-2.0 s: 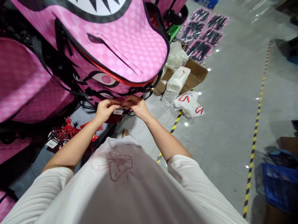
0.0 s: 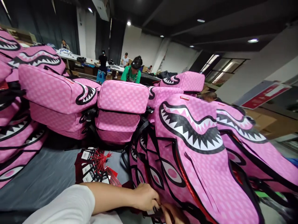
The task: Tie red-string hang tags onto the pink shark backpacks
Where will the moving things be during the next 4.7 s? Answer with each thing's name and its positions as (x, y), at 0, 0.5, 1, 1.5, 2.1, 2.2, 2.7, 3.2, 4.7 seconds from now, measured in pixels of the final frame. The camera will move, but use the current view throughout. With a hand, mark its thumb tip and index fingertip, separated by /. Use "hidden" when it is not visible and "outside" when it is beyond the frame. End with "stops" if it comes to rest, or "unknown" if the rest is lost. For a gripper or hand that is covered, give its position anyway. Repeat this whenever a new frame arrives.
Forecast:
red and black hang tag: (154, 212) (158, 218) (156, 219) (156, 218) (157, 220) (158, 220) (158, 219) (150, 203) (139, 194)
left hand: (162, 207)/(160, 200) (163, 214)/(162, 209) (164, 213)/(162, 207) (164, 215)/(164, 208) (162, 214)/(162, 209) (162, 213)/(162, 210) (161, 212)/(162, 210) (134, 177)/(134, 174) (110, 162)/(108, 162)

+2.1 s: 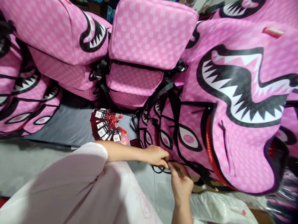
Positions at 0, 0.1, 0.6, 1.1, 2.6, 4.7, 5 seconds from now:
red and black hang tag: (162, 167) (162, 168) (162, 167) (158, 157) (148, 149) hidden hidden
red and black hang tag: hidden hidden hidden hidden (128, 132) (181, 175) (179, 168)
left hand: (168, 165)/(168, 162) (168, 165)/(168, 162) (167, 164)/(167, 162) (145, 137)/(146, 134) (123, 122)/(121, 121) (189, 174)/(187, 173) (189, 165)/(188, 167)
right hand: (170, 162)/(171, 164) (170, 162)/(171, 163) (171, 161)/(171, 163) (172, 162)/(173, 159) (139, 126)/(139, 124) (200, 176)/(194, 179) (199, 173)/(194, 170)

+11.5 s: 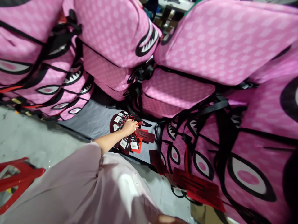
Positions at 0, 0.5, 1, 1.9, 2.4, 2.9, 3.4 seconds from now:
bunch of red-string hang tags: (127, 134) (97, 171) outside outside outside outside outside
left hand: (137, 126)/(136, 127) (105, 136)/(105, 141) (46, 141)/(49, 145) outside outside outside outside

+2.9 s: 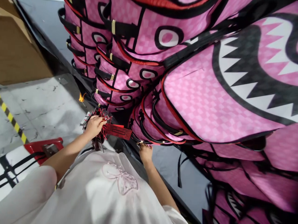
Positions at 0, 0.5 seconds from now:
bunch of red-string hang tags: (99, 129) (104, 132)
left hand: (106, 121)/(104, 124) (113, 130)/(111, 132)

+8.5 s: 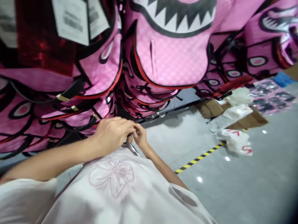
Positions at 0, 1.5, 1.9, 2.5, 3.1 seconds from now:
red and black hang tag: (132, 143) hidden (130, 115) (131, 119) (130, 124)
right hand: (133, 127)/(131, 127) (139, 115)/(139, 112) (140, 114)/(141, 112) (140, 117)/(141, 114) (142, 116)/(140, 114)

